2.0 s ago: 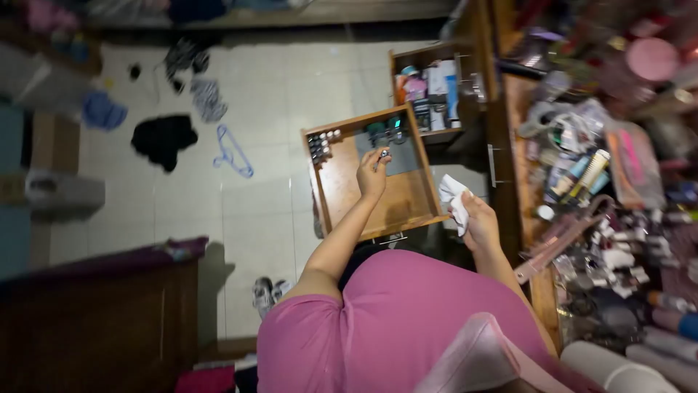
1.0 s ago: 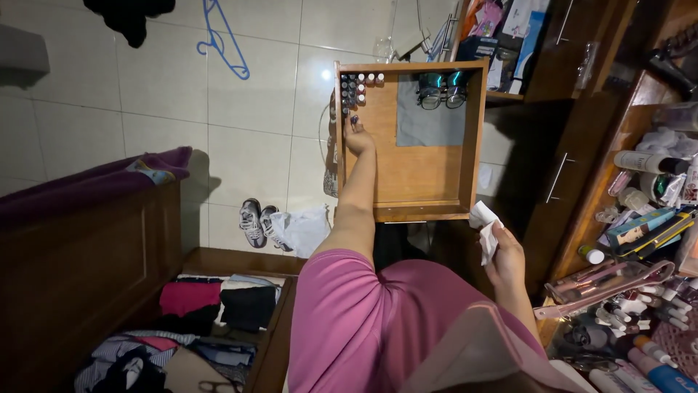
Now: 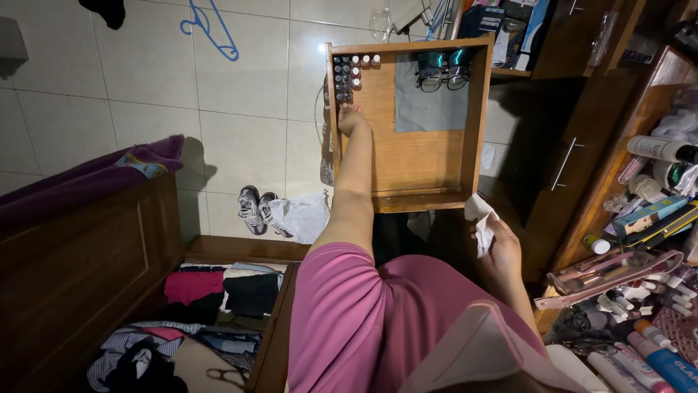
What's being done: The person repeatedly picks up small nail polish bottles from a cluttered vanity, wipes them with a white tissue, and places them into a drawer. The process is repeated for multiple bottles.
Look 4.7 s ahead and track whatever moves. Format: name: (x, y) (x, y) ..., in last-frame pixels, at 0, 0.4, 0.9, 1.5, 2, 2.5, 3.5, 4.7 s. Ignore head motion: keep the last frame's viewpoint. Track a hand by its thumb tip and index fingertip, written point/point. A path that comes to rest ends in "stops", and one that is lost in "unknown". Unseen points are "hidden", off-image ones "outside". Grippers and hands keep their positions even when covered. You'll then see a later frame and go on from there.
white tissue: (480, 222) (481, 225) (489, 235) (560, 289) (605, 370) (610, 378) (612, 368) (632, 342)
dark purple nail polish bottle: (347, 99) (350, 116) stops
black nail polish bottle: hidden hidden hidden hidden hidden hidden (690, 326) outside
left hand: (347, 105)/(345, 101) (350, 104)/(353, 94) (359, 114)/(355, 108) (478, 167)/(477, 162) (604, 262)/(603, 252) (676, 338)/(697, 337) (680, 331)/(676, 316) (669, 363)/outside
right hand: (494, 216)/(483, 216) (495, 222)/(485, 218) (505, 233)/(492, 230) (580, 293)/(568, 281) (622, 383)/(614, 365) (625, 391)/(618, 376) (623, 378)/(614, 368) (660, 336)/(653, 324)

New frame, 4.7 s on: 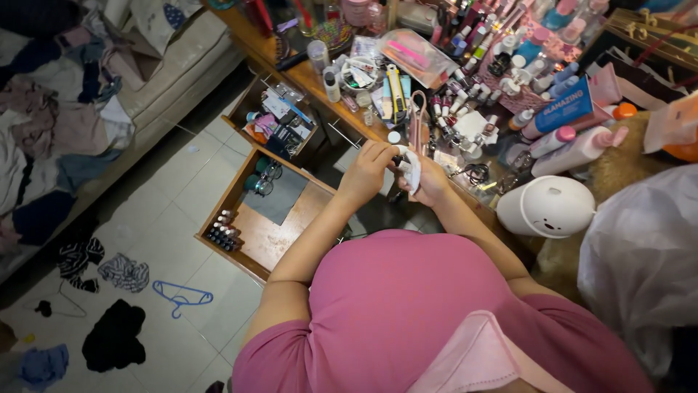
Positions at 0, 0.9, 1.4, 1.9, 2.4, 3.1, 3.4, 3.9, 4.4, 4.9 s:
white tissue: (411, 170) (423, 165) (401, 163) (327, 182) (326, 180) (365, 191) (364, 196) stops
black nail polish bottle: (399, 160) (415, 164) (386, 160) (318, 183) (271, 190) (257, 206) (252, 207) (250, 201) (251, 209) (251, 209)
left hand: (386, 167)/(398, 152) (390, 165)/(401, 155) (365, 162)/(374, 154) (311, 182)/(306, 177) (271, 192)/(263, 191) (255, 205)/(248, 203) (255, 205)/(245, 211) (252, 197)/(250, 204) (254, 198)/(252, 209) (251, 198)/(247, 210)
right hand: (414, 154)/(400, 154) (437, 164)/(418, 169) (410, 147)/(390, 153) (328, 176)/(324, 183) (323, 170)/(320, 176) (363, 182)/(361, 188) (362, 187)/(359, 193) stops

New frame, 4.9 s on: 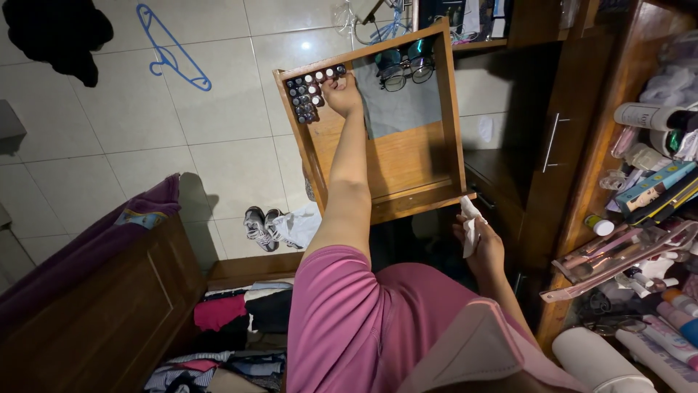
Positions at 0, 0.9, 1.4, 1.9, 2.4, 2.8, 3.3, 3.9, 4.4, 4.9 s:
white tissue: (469, 225) (554, 272) (611, 353) (605, 358) (604, 353) (605, 358) (669, 363) (674, 342) (633, 324) (624, 315)
purple nail polish bottle with black cap: hidden hidden hidden hidden hidden hidden outside (696, 353) (640, 312) (618, 324)
left hand: (349, 70)/(332, 78) (462, 148)/(457, 139) (691, 259)/outside outside (692, 236)/(690, 232) (697, 242)/(690, 230) outside outside/(697, 332) (604, 322)/(622, 308) (637, 331)/(642, 330)
right hand: (481, 218)/(467, 212) (571, 279)/(562, 258) (630, 366)/(624, 342) (621, 367)/(611, 347) (621, 363)/(611, 342) (623, 368)/(615, 347) (693, 386)/(691, 353) (690, 357)/(683, 327) (656, 328)/(657, 309) (628, 327)/(614, 313)

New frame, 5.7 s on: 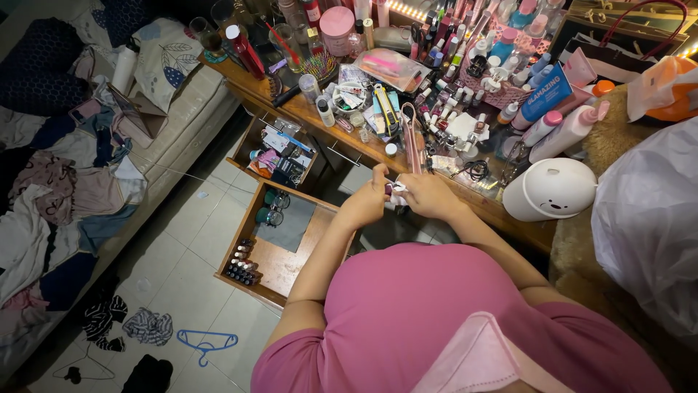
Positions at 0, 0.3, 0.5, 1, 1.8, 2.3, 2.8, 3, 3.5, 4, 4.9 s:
white tissue: (397, 193) (404, 192) (411, 194) (404, 191) (407, 186) (404, 193) (382, 180) (356, 202) (301, 222) (313, 224) (312, 225)
purple nail polish bottle with black cap: (393, 194) (396, 196) (400, 198) (395, 170) (394, 182) (400, 178) (377, 170) (355, 190) (272, 255) (251, 283) (250, 276)
left hand: (383, 195)/(386, 172) (385, 193)/(393, 173) (393, 190)/(397, 176) (399, 178)/(396, 157) (392, 169)/(395, 165) (384, 167)/(391, 163) (352, 183)/(353, 166) (330, 199)/(328, 192) (254, 261)/(251, 258) (243, 284)/(241, 278) (241, 277)/(239, 275)
right hand: (404, 194)/(402, 186) (405, 184)/(405, 194) (409, 178)/(404, 189) (405, 182)/(396, 171) (413, 171)/(400, 184) (416, 181)/(402, 179) (373, 181)/(366, 175) (355, 183)/(341, 185) (297, 207)/(297, 218) (311, 210)/(309, 219) (309, 213)/(310, 221)

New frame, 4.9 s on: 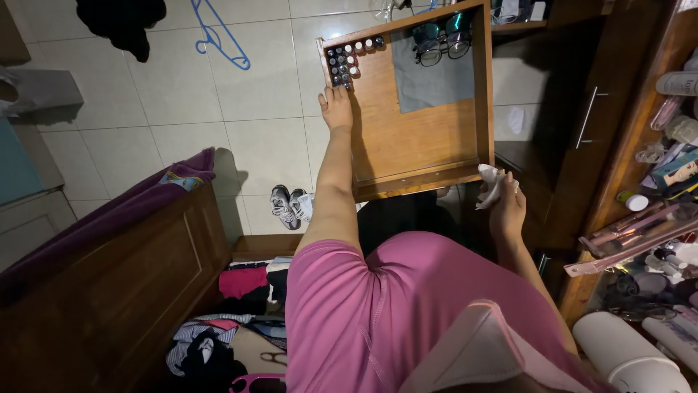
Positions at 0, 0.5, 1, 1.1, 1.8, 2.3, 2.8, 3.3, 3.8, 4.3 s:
white tissue: (490, 184) (504, 192) (536, 215) (556, 229) (697, 365) outside (692, 360) (687, 357) outside outside
left hand: (341, 95)/(341, 89) (339, 110)/(321, 106) (378, 123)/(359, 117) (406, 113)/(392, 104) outside outside outside outside outside outside
right hand: (511, 177)/(491, 175) (527, 186)/(504, 185) (565, 212)/(539, 205) (586, 228)/(557, 219) outside outside outside outside/(697, 354) outside outside

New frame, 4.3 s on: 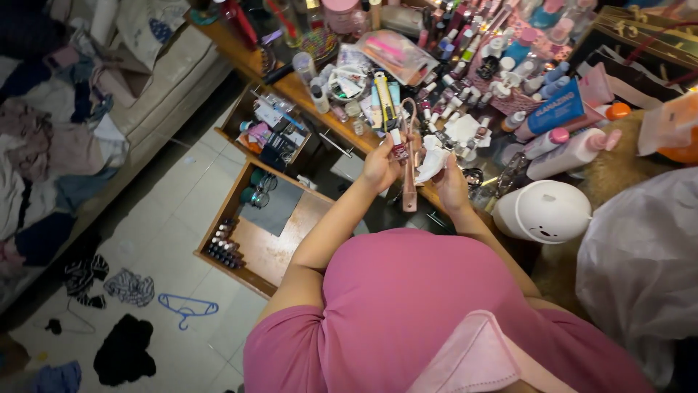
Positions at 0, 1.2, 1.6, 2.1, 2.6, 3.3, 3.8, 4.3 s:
white tissue: (432, 160) (351, 172) (368, 178) (384, 181) (407, 189) (376, 182) (340, 195) (271, 189)
red nail polish bottle with white cap: (399, 147) (346, 177) (359, 177) (375, 175) (402, 186) (371, 196) (328, 203) (265, 200)
left hand: (386, 137)/(407, 141) (338, 174)/(338, 172) (349, 172)/(350, 170) (362, 168)/(368, 166) (408, 182)/(408, 166) (369, 189)/(368, 181) (330, 207)/(318, 190) (272, 217)/(262, 217)
right hand: (454, 155)/(431, 145) (350, 155)/(344, 165) (362, 161)/(355, 173) (392, 177)/(382, 175) (408, 180)/(403, 175) (380, 194)/(370, 182) (332, 184)/(333, 193) (269, 198)/(270, 189)

